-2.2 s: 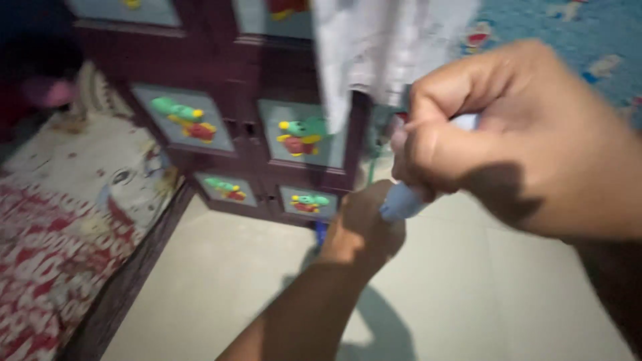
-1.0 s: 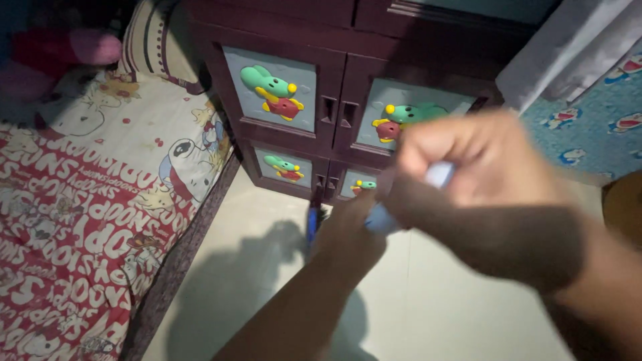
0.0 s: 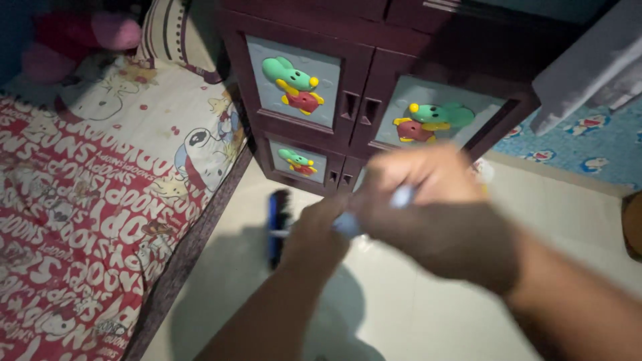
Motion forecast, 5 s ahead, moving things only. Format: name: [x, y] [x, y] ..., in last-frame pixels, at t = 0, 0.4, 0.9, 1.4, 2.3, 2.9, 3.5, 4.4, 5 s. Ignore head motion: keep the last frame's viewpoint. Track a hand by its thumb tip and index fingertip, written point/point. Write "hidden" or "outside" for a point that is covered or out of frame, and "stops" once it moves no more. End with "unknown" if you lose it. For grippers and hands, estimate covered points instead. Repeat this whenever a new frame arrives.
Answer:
blue broom with black bristles: [344, 225] [359, 214] [343, 231] [382, 211] [362, 254] [464, 301] outside outside outside
left hand: [347, 218]/[345, 213] [350, 211]/[351, 203] [343, 231]/[354, 211] [391, 203]/[389, 201] [353, 251]/[355, 247] [437, 286]/[434, 278] [565, 313]/[565, 301] outside outside
right hand: [355, 208]/[384, 226] [419, 190]/[430, 200] [350, 202]/[383, 227] [466, 164]/[498, 179] [424, 251]/[463, 271] [556, 314]/[584, 339] outside outside outside

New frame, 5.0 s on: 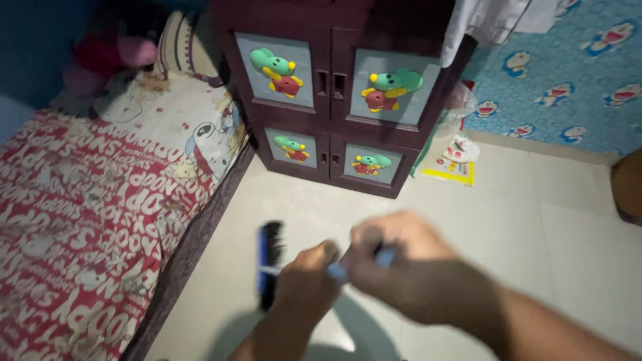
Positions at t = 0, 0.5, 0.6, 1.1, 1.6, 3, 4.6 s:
blue broom with black bristles: [336, 271] [351, 216] [361, 206] [268, 277] [476, 211] [497, 327] outside
left hand: [342, 257]/[335, 255] [363, 208]/[363, 207] [360, 210]/[359, 210] [279, 271]/[281, 264] [427, 228]/[436, 209] [476, 308]/[459, 307] outside
right hand: [341, 273]/[367, 286] [357, 206]/[393, 224] [303, 233]/[344, 239] [264, 286]/[297, 300] [417, 245]/[475, 263] [567, 356]/outside outside

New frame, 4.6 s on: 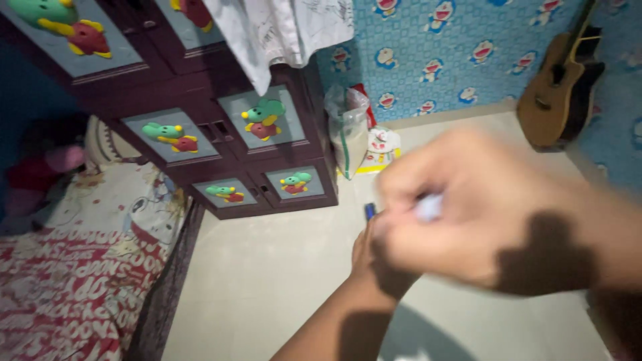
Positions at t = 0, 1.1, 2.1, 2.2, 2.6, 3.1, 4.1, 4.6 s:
blue broom with black bristles: [425, 209] [312, 312] [504, 344] [513, 339] [491, 351] outside outside [586, 357]
left hand: [426, 217]/[428, 212] [334, 302]/[345, 287] [499, 335]/[486, 317] [507, 328]/[492, 318] [457, 344]/[459, 333] [626, 299]/[613, 275] outside [562, 345]/[553, 340]
right hand: [393, 234]/[432, 231] [277, 351]/[303, 354] outside outside outside outside outside outside

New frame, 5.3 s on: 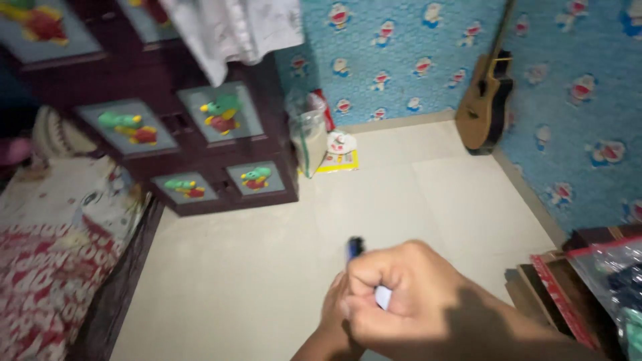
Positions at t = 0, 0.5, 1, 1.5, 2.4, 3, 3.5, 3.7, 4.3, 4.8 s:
blue broom with black bristles: [382, 297] [258, 315] [186, 336] [170, 330] [166, 348] [313, 335] [457, 296] [540, 278] [549, 333] [610, 306]
left hand: [391, 298]/[383, 291] [278, 308]/[284, 297] [221, 333]/[232, 318] [209, 305]/[216, 311] [196, 344]/[200, 320] [331, 314]/[329, 317] [434, 288]/[438, 271] [509, 291]/[510, 279] [514, 319]/[516, 307] [620, 298]/[638, 297]
right hand: [350, 312]/[376, 326] [241, 352]/outside outside [120, 340]/outside [140, 350]/outside [302, 338]/[331, 357] [540, 279]/[593, 311] [521, 326]/[568, 347] outside [639, 328]/outside

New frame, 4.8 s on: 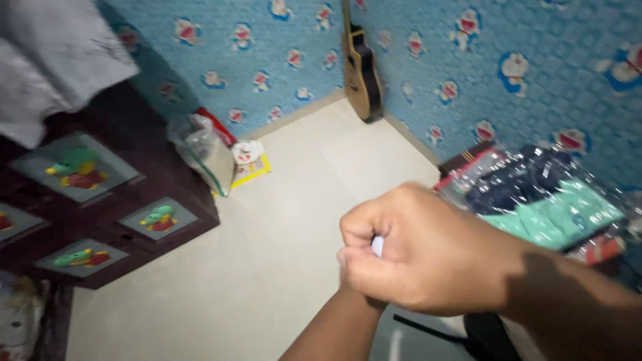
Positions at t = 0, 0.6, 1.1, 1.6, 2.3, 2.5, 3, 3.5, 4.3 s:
blue broom with black bristles: [377, 246] [425, 232] [390, 282] [329, 289] outside outside outside outside outside
left hand: [404, 231]/[419, 224] [419, 242]/[419, 229] [382, 287]/[377, 286] [330, 278]/[334, 275] outside outside outside outside outside
right hand: [354, 265]/[381, 281] [492, 168]/[494, 176] [355, 324]/[390, 333] [351, 252]/[372, 270] outside outside outside outside outside

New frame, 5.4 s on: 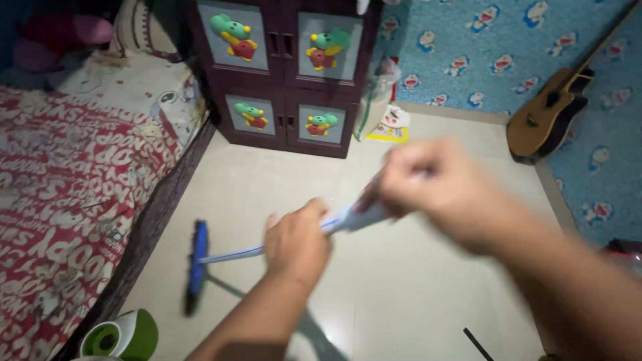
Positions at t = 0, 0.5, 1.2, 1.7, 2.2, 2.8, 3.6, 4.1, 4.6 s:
blue broom with black bristles: [333, 224] [467, 234] outside [566, 267] outside outside outside outside outside
left hand: [322, 226]/[326, 220] [448, 229]/[445, 225] [582, 206]/[576, 206] [526, 263]/[520, 262] outside outside [608, 285]/[605, 277] outside [599, 291]/[602, 291]
right hand: [382, 187]/[388, 210] [504, 209]/[532, 230] outside [640, 264]/outside outside outside outside outside outside

